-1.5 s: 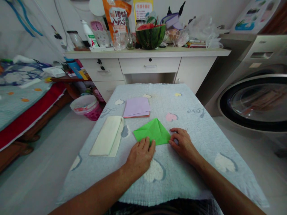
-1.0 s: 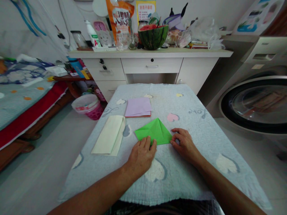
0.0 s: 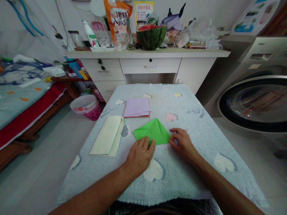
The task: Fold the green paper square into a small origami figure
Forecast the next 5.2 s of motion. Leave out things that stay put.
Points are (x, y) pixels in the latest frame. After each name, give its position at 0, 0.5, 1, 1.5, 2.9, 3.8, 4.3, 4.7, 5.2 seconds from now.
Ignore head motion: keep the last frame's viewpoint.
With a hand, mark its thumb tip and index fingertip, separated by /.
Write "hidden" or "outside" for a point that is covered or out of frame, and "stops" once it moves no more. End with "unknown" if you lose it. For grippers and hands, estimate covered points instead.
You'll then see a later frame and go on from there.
left hand: (150, 149)/(154, 142) (150, 149)/(153, 142) (154, 150)/(157, 143) (158, 157)/(158, 143) (158, 156)/(158, 143) (158, 156)/(161, 144) stops
right hand: (171, 141)/(171, 142) (171, 141)/(171, 142) (172, 141)/(172, 142) (173, 141)/(172, 142) (174, 140)/(173, 141) (175, 140)/(173, 140) (163, 140)/(169, 137) (167, 139)/(172, 137) (172, 142)/(174, 137)

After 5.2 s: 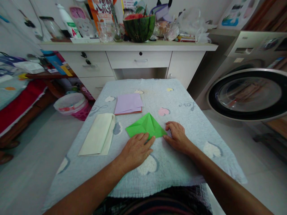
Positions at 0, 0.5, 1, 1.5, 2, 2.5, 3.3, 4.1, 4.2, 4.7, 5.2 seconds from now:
right hand: (165, 136)/(166, 131) (164, 135)/(165, 131) (166, 133)/(164, 130) (165, 132)/(166, 128) (164, 134)/(164, 125) (173, 132)/(171, 121) (168, 136)/(166, 135) (167, 132)/(166, 134) (166, 134)/(166, 134) (163, 134)/(166, 133) (171, 130)/(169, 130)

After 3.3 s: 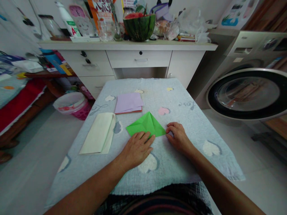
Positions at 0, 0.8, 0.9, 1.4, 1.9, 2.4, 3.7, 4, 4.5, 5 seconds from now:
left hand: (152, 148)/(155, 138) (152, 149)/(155, 138) (152, 149)/(155, 138) (151, 149)/(154, 138) (151, 149)/(154, 138) (152, 149)/(153, 139) (134, 155)/(136, 146) (134, 156)/(136, 146) (130, 128)/(132, 120) (130, 128)/(132, 117)
right hand: (168, 135)/(166, 133) (167, 132)/(166, 133) (166, 133)/(166, 133) (163, 133)/(166, 132) (170, 129)/(169, 129) (159, 141)/(151, 140) (152, 154)/(150, 139) (170, 147)/(167, 135) (152, 139)/(148, 127) (157, 133)/(150, 134)

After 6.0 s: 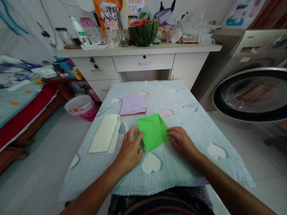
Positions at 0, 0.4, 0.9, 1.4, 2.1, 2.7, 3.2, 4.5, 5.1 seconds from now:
left hand: (138, 149)/(145, 133) (152, 144)/(154, 143) (150, 141)/(150, 143) (150, 133)/(147, 136) (146, 131)/(144, 135) (146, 131)/(144, 134) (146, 132)/(144, 134) (161, 151)/(158, 135) (160, 150)/(159, 135)

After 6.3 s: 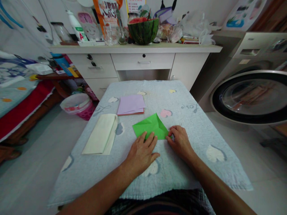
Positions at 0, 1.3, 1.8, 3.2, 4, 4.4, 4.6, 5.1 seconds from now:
right hand: (168, 136)/(169, 137) (169, 136)/(169, 138) (170, 136)/(169, 138) (173, 136)/(171, 136) (165, 136)/(171, 129) (175, 136)/(176, 127) (180, 135)/(179, 128) (164, 139)/(157, 137)

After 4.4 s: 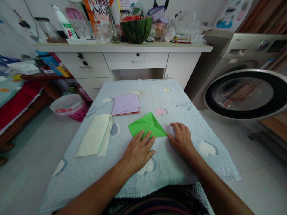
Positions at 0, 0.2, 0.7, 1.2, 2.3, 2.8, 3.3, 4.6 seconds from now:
green origami paper: (147, 126) (147, 126) (145, 125) (146, 126) (146, 127) (147, 127) (148, 127) (145, 115)
left hand: (155, 151)/(155, 138) (155, 152)/(155, 138) (155, 151)/(154, 137) (146, 155)/(145, 138) (139, 151)/(140, 141) (138, 151)/(140, 141) (140, 139)/(140, 136) (140, 124)/(135, 114)
right hand: (170, 133)/(171, 125) (174, 132)/(174, 126) (160, 137)/(153, 136) (156, 139)/(152, 137) (152, 153)/(149, 140) (174, 145)/(171, 138) (158, 125)/(157, 117) (159, 120)/(164, 107)

